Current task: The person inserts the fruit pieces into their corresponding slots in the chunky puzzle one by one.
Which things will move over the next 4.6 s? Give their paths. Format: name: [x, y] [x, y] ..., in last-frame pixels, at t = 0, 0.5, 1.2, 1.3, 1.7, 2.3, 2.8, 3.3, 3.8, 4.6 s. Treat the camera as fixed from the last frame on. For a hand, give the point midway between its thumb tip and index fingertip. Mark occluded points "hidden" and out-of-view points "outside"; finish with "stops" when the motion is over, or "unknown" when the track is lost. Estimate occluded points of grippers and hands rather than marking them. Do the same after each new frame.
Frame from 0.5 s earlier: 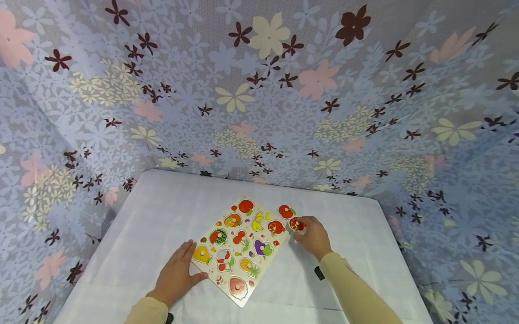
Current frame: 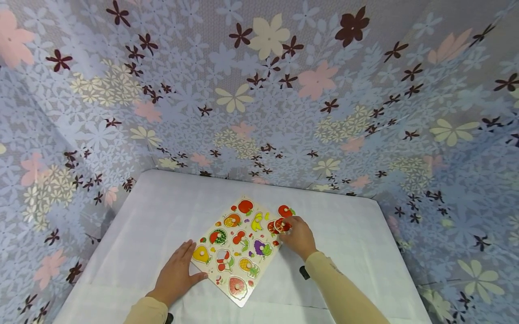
right hand: [288, 228] [282, 229] [280, 229] [281, 229] [281, 229] [282, 228] [293, 223] [299, 221] [299, 218] [293, 212]

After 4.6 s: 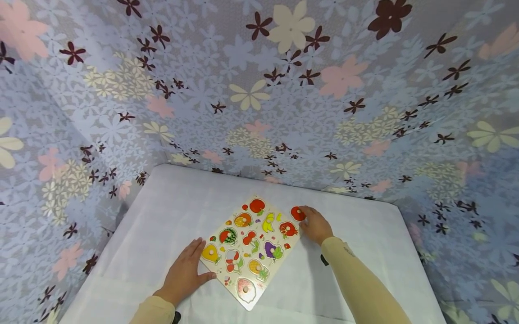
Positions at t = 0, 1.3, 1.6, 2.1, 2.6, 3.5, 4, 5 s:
red apple puzzle piece: [298, 213] [304, 218] [304, 218] [305, 219] [305, 219] [304, 216] [285, 210] [264, 207]
right hand: [306, 215] [310, 219] [310, 219] [310, 221] [310, 221] [309, 217] [289, 211] [270, 207]

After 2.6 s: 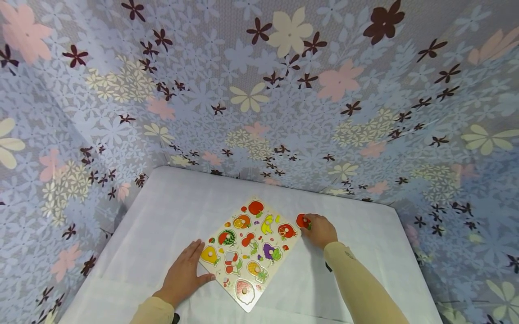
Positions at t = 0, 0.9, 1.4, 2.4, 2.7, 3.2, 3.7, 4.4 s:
red apple puzzle piece: [303, 221] [303, 217] [284, 211] [263, 208] [260, 207] [256, 208] stops
right hand: [308, 222] [307, 219] [288, 212] [269, 209] [266, 208] stops

